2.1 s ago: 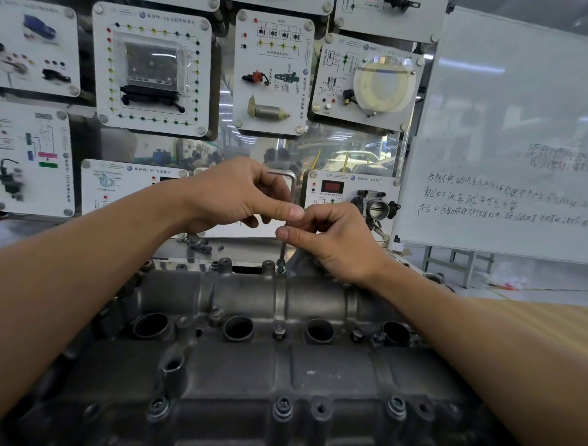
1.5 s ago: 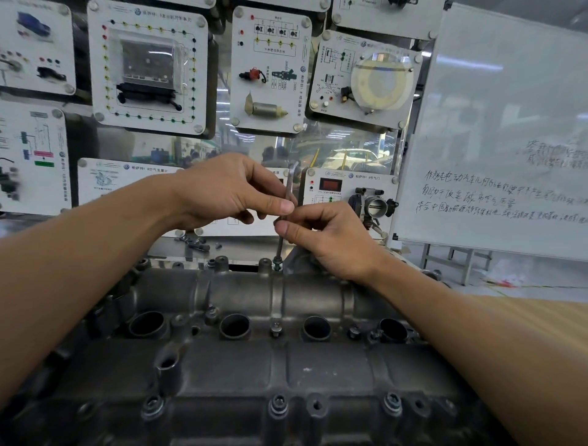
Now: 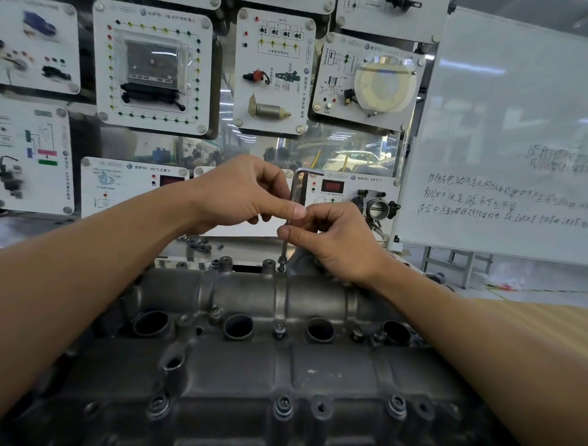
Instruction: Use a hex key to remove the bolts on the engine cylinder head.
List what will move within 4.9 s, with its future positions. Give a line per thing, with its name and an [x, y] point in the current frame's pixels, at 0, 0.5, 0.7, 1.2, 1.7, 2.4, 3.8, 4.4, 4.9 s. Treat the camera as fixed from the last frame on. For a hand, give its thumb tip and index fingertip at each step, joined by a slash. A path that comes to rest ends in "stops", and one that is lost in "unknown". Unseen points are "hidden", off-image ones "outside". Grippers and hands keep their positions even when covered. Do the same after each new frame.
left hand: [307, 217]/[287, 212] [298, 200]/[306, 193] [299, 201]/[305, 192] [309, 205]/[300, 193] [301, 202]/[305, 193] [297, 199]/[310, 191] [307, 210]/[291, 199] [300, 205]/[304, 197] [301, 207]/[308, 197]
right hand: [282, 234]/[287, 235] [284, 229]/[281, 231] [279, 228]/[283, 233] [282, 229]/[291, 234] [282, 225]/[287, 233] [286, 224]/[282, 227] [281, 232]/[285, 230] [283, 227]/[275, 232] [283, 225]/[285, 238]

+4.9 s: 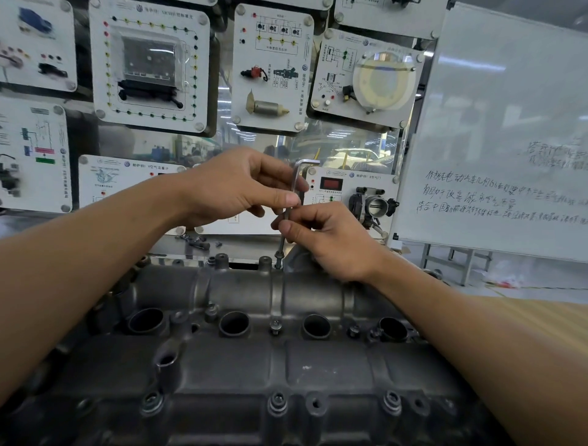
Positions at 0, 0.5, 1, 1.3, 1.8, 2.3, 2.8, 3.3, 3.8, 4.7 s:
silver L-shaped hex key: [288, 210] [286, 209] [282, 202] [245, 185] [211, 213] [214, 212] stops
left hand: [297, 203]/[305, 194] [305, 204]/[282, 198] [298, 196]/[278, 190] [264, 167]/[256, 167] [218, 201]/[220, 199] [220, 194]/[227, 191] [220, 192]/[224, 189] [225, 197]/[227, 191] [218, 196]/[227, 193] [223, 199]/[234, 191]
right hand: [280, 222]/[282, 235] [276, 226]/[279, 233] [271, 217]/[281, 234] [231, 191]/[256, 220] [211, 221]/[227, 243] [210, 222]/[225, 244] [209, 223]/[217, 239] [209, 224]/[219, 234] [211, 221]/[225, 241] [208, 221]/[221, 237]

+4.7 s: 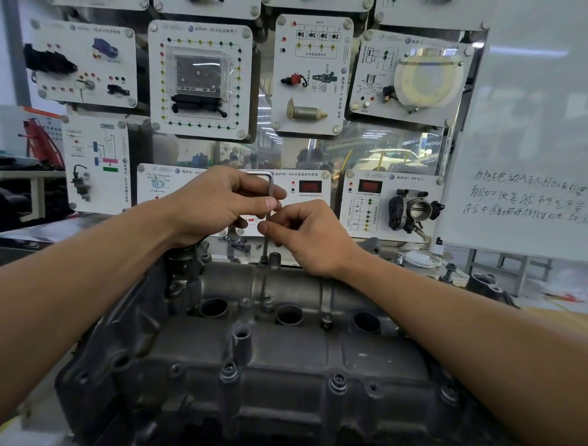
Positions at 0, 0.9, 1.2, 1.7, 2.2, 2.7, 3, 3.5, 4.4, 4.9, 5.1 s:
left hand: [275, 204]/[285, 196] [281, 207]/[273, 205] [270, 203]/[281, 197] [278, 206]/[266, 202] [273, 200]/[281, 195] [283, 200]/[272, 200] [269, 202]/[282, 198] [280, 203]/[277, 202] [277, 204]/[267, 201] [269, 200]/[278, 196] [271, 201]/[276, 198]

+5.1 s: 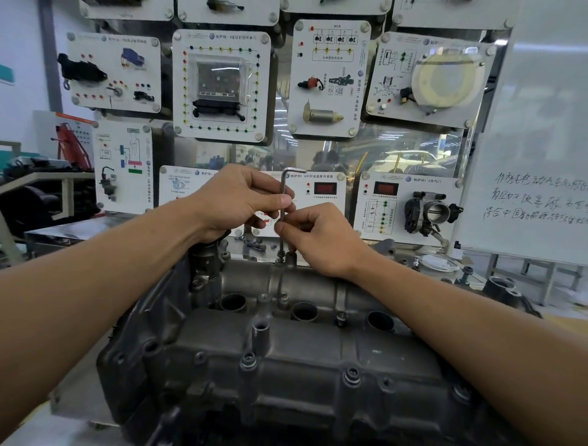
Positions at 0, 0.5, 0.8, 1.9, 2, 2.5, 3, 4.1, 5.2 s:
left hand: [288, 202]/[293, 199] [292, 201]/[292, 198] [291, 201]/[292, 201] [289, 200]/[293, 195] [296, 200]/[292, 197] [299, 199]/[292, 193] [294, 199]/[291, 197] [288, 196]/[291, 191] [282, 196]/[293, 186]

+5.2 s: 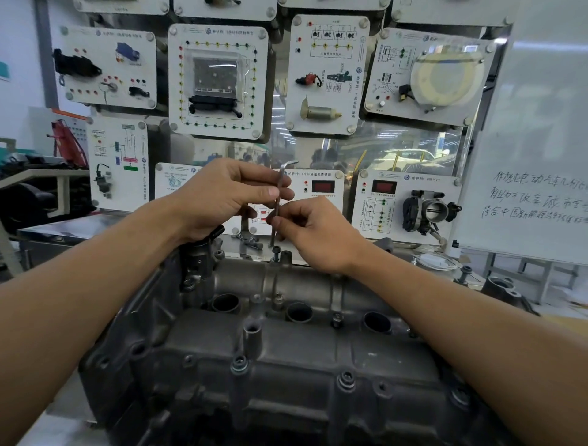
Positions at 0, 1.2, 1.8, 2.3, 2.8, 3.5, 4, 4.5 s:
left hand: [277, 194]/[288, 183] [287, 198]/[283, 188] [281, 192]/[284, 185] [289, 194]/[271, 191] [284, 195]/[286, 190] [276, 195]/[287, 191] [288, 195]/[279, 193] [281, 196]/[285, 190]

